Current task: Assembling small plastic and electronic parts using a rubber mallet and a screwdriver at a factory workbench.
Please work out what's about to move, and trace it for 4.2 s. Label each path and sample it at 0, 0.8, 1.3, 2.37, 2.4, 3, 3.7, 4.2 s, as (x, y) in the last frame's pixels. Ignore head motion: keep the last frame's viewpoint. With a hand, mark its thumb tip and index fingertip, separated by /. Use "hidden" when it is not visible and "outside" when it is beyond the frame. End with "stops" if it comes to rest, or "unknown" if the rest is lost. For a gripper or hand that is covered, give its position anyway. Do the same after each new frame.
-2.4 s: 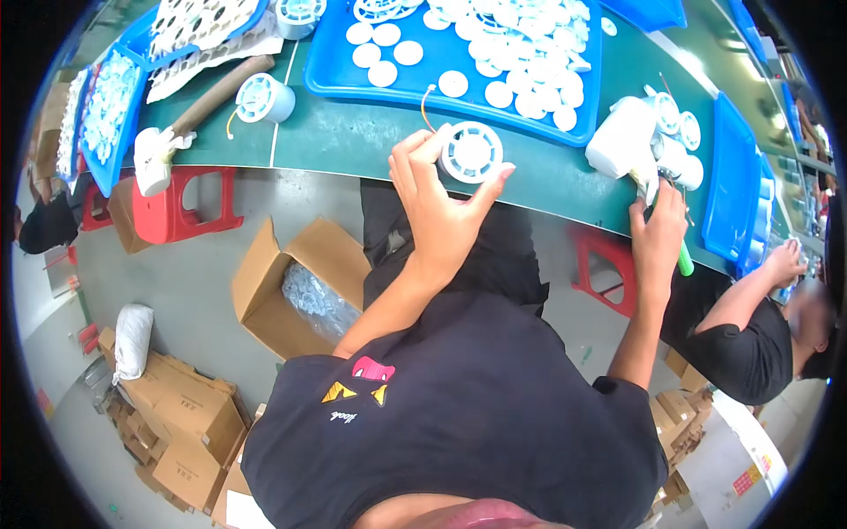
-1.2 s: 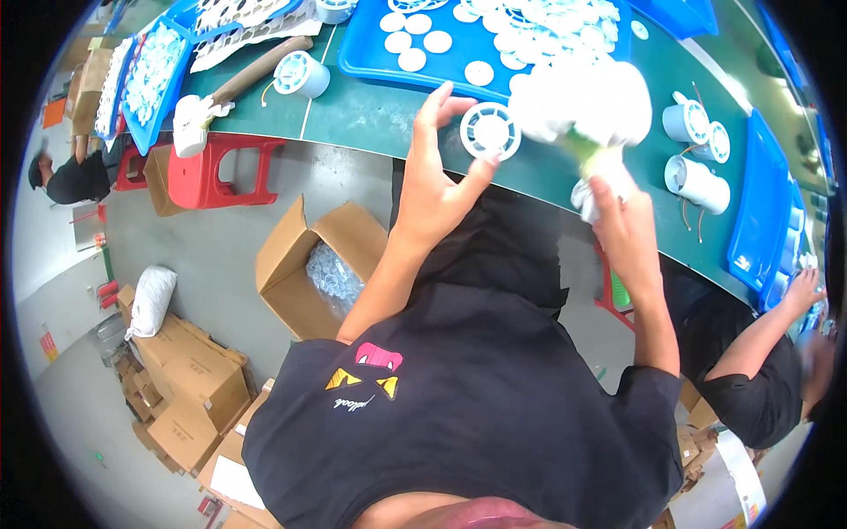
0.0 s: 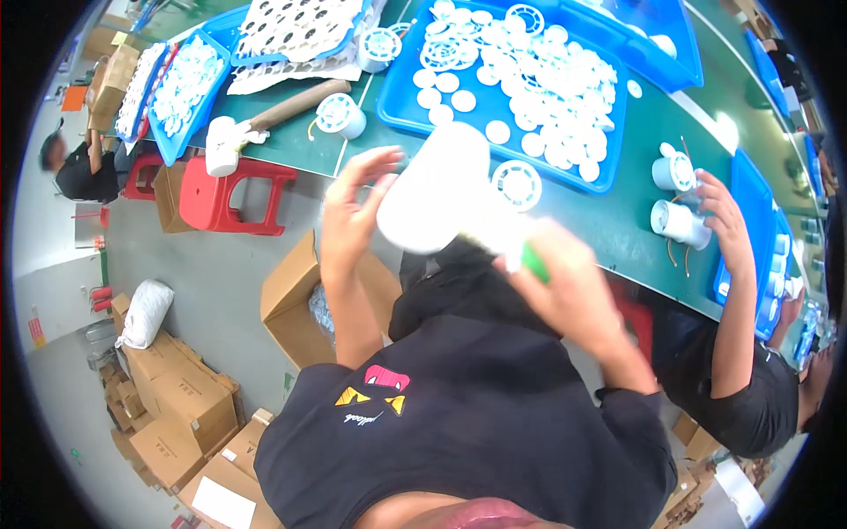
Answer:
white mallet with green handle: (476, 218) (634, 262) (589, 121) (572, 103) stops
pale blue cylindrical housing with wire: (340, 115) (362, 132) (397, 160) (455, 183) (456, 183) (452, 171) stops
small white plastic disc: (498, 131) (498, 131) (498, 131) (465, 116) (465, 120) (453, 160) (463, 168) (461, 169)
white spoked plastic ring: hidden hidden hidden hidden hidden hidden (448, 40) (528, 161)
left hand: (396, 181)/(392, 152) (386, 143)/(349, 118) (427, 175)/(377, 135) (479, 200)/(455, 152) (480, 198)/(453, 152) (483, 186)/(444, 152) stops
right hand: (509, 270)/(513, 237) (639, 290)/(651, 273) (598, 151)/(614, 136) (459, 115)/(462, 102) (462, 122)/(465, 109) (456, 157)/(456, 152) (447, 57)/(448, 41) (549, 163)/(545, 139)

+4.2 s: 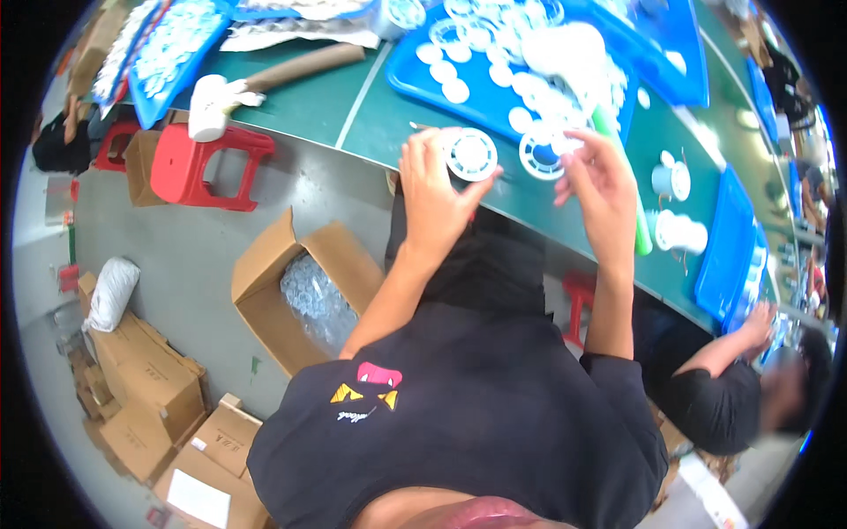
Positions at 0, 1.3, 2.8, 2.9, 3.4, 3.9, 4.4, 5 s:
white mallet with green handle: (596, 106) (596, 106) (585, 167) (628, 184) (620, 190) (597, 188) (586, 126) (582, 103)
pale blue cylindrical housing with wire: (471, 155) (479, 163) (478, 156) (486, 158) (499, 154) (503, 160) (504, 161) (509, 168)
white spoked plastic ring: (544, 153) (479, 162) (483, 154) (493, 156) (504, 153) (504, 160) (504, 159) (513, 166)
left hand: (493, 172)/(456, 138) (497, 180)/(458, 147) (500, 182)/(456, 122) (505, 187)/(459, 123) (514, 180)/(479, 116) (514, 190)/(486, 112) (513, 191)/(468, 102) (514, 197)/(500, 145)
right hand: (565, 158)/(563, 134) (459, 176)/(500, 147) (596, 205)/(587, 215) (622, 206)/(599, 217) (616, 214)/(590, 219) (596, 220)/(590, 228) (603, 159)/(608, 162) (581, 127)/(606, 124)

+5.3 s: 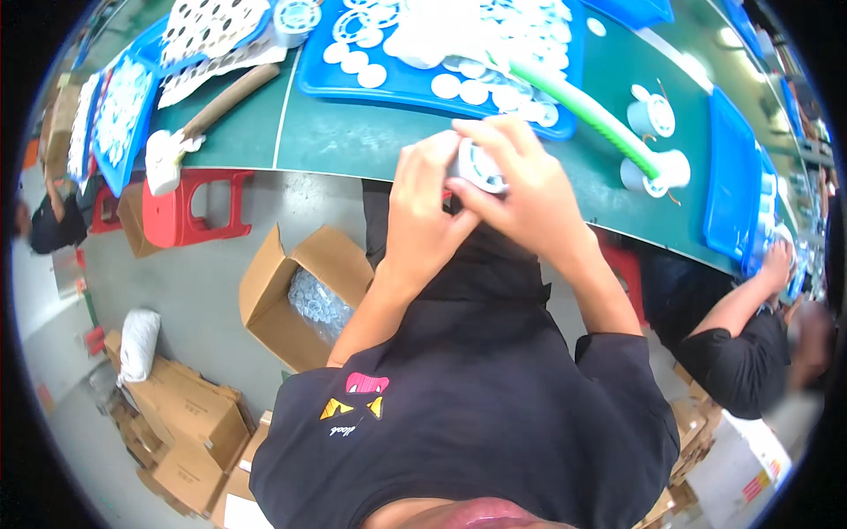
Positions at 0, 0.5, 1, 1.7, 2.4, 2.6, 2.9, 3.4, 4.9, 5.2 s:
pale blue cylindrical housing with wire: (479, 164) (646, 172) (656, 160) stops
pale blue cylindrical housing with wire: (296, 20) (296, 20) (283, 30) (392, 152) (415, 161) (413, 158) (425, 162) (431, 154) stops
small white plastic disc: hidden hidden hidden hidden (500, 109) (493, 104) (428, 156) (437, 148) (437, 150) hidden
white spoked plastic ring: hidden hidden hidden hidden hidden hidden hidden (406, 52) (478, 153) (434, 151)
left hand: (484, 194)/(460, 139) (296, 65)/(254, 37) (302, 43)/(288, 30) (430, 162)/(382, 123) (437, 184)/(412, 153) (438, 178)/(416, 140) (444, 181)/(425, 124) (453, 178)/(415, 131) (455, 183)/(417, 135) (446, 181)/(415, 138)
right hand: (452, 192)/(465, 130) (627, 172)/(654, 149) (600, 166)/(609, 150) (463, 122)/(473, 90) (489, 126)/(482, 103) (497, 116)/(480, 94) (434, 159)/(421, 139) (397, 49)/(387, 31) (468, 181)/(483, 121) (434, 184)/(435, 123)

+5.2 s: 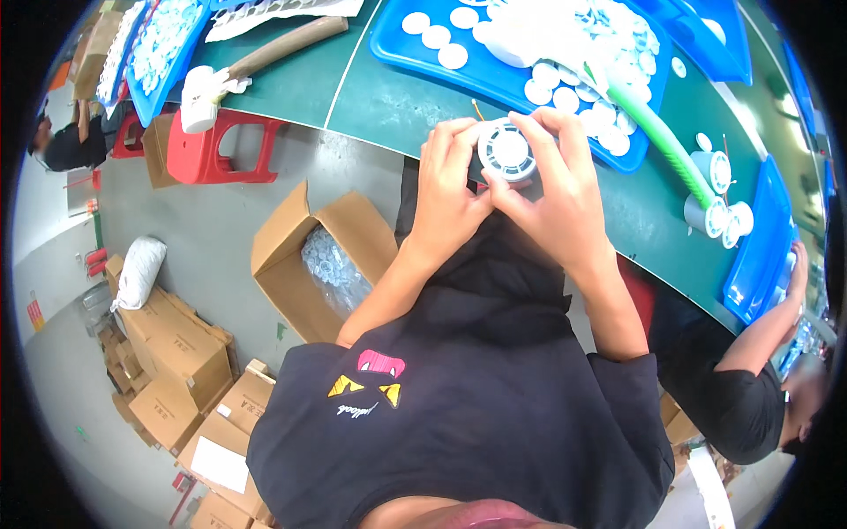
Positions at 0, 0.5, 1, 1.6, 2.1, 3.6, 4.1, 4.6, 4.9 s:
white mallet with green handle: (593, 75) (593, 75) (593, 75) (656, 145) (625, 184) (634, 173) (630, 149) (601, 151) (514, 214)
pale blue cylindrical housing with wire: (507, 153) (506, 152) (507, 147) (527, 155) (524, 157) (533, 150) (551, 148) (706, 225) (706, 225)
white spoked plastic ring: (507, 148) (506, 149) (508, 145) (529, 153) (525, 156) (535, 148) (552, 147) (709, 225) (709, 225)
left hand: (506, 179)/(488, 128) (499, 180)/(488, 127) (525, 180)/(489, 122) (533, 187)/(500, 126) (531, 188)/(499, 125) (546, 185)/(507, 100) (555, 185)/(517, 95) (515, 185)/(494, 149) (505, 260)/(508, 236)
right hand: (497, 181)/(516, 121) (497, 178)/(516, 121) (548, 127)/(562, 88) (640, 174)/(635, 162) (631, 206)/(618, 206) (641, 185)/(623, 187) (641, 160)/(620, 173) (609, 188)/(620, 165) (531, 245)/(540, 209)

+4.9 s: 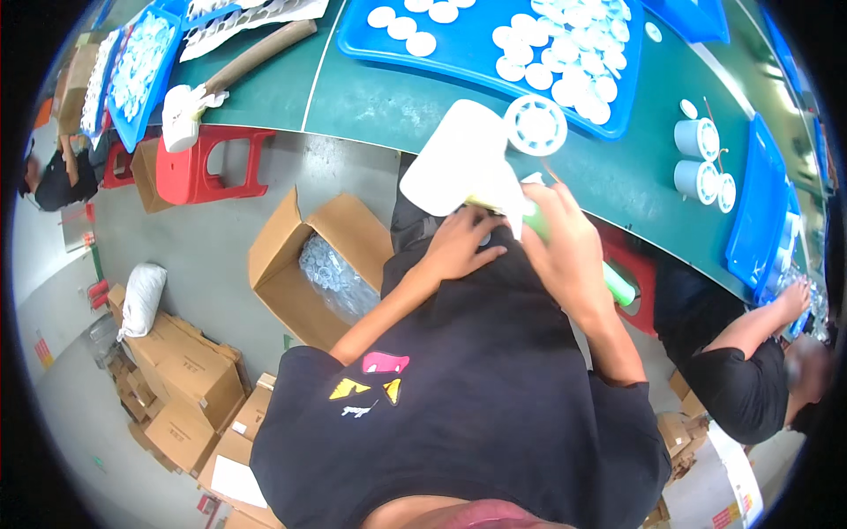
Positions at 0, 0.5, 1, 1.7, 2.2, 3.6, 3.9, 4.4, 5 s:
white mallet with green handle: (500, 196) (661, 217) (676, 176) (731, 182) stops
small white plastic disc: (484, 239) (468, 231) (440, 217) hidden hidden hidden hidden hidden hidden
small white plastic disc: (652, 32) (652, 32) (652, 32) (650, 34) outside hidden hidden hidden hidden
white spoked plastic ring: hidden hidden hidden hidden outside (286, 59) stops
left hand: (499, 246)/(500, 222) (485, 227)/(488, 213) (468, 213)/(457, 211) outside outside outside outside outside outside/(412, 2)
right hand: (522, 227)/(527, 189) (654, 244)/(669, 228) (664, 205)/(675, 197) (650, 37)/(651, 18) outside outside (514, 4)/outside outside outside

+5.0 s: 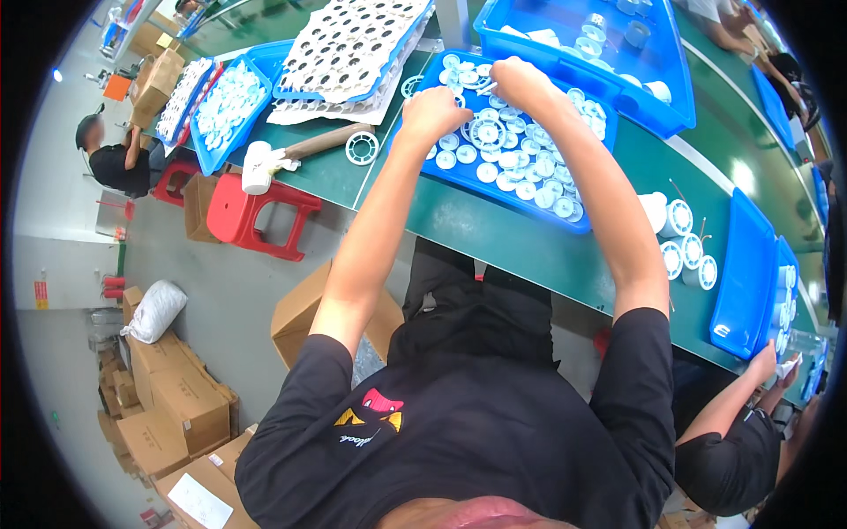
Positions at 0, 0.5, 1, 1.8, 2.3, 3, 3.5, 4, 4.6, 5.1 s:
bunch of white spoked plastic rings: (463, 116) (486, 140) (470, 108) (335, 149) (354, 160) (352, 158) (357, 154) (372, 160) stops
bunch of white spoked plastic rings: (487, 85) (482, 103) (543, 74) (402, 133) (431, 120) (395, 122) (377, 126) (389, 131) stops
large blue plastic bin: (596, 48) (596, 48) (596, 48) (596, 48) (596, 48) (596, 48) (596, 48) (592, 33) (588, 29) (595, 24)
left hand: (468, 121)/(448, 119) (479, 142)/(457, 131) (470, 109)/(460, 102) (343, 138)/(349, 142) (388, 148)/(359, 134) (379, 148)/(359, 134) (371, 149)/(358, 136) (376, 150)/(362, 140) (383, 111)/(365, 96) (524, 51)/(508, 40)
right hand: (502, 86)/(498, 84) (495, 95)/(494, 95) (520, 65)/(527, 80) (398, 105)/(407, 105) (448, 138)/(453, 118) (400, 102)/(404, 81) (378, 126)/(387, 106) (618, 92)/(619, 72) (630, 92)/(643, 75) (675, 93)/(680, 98)

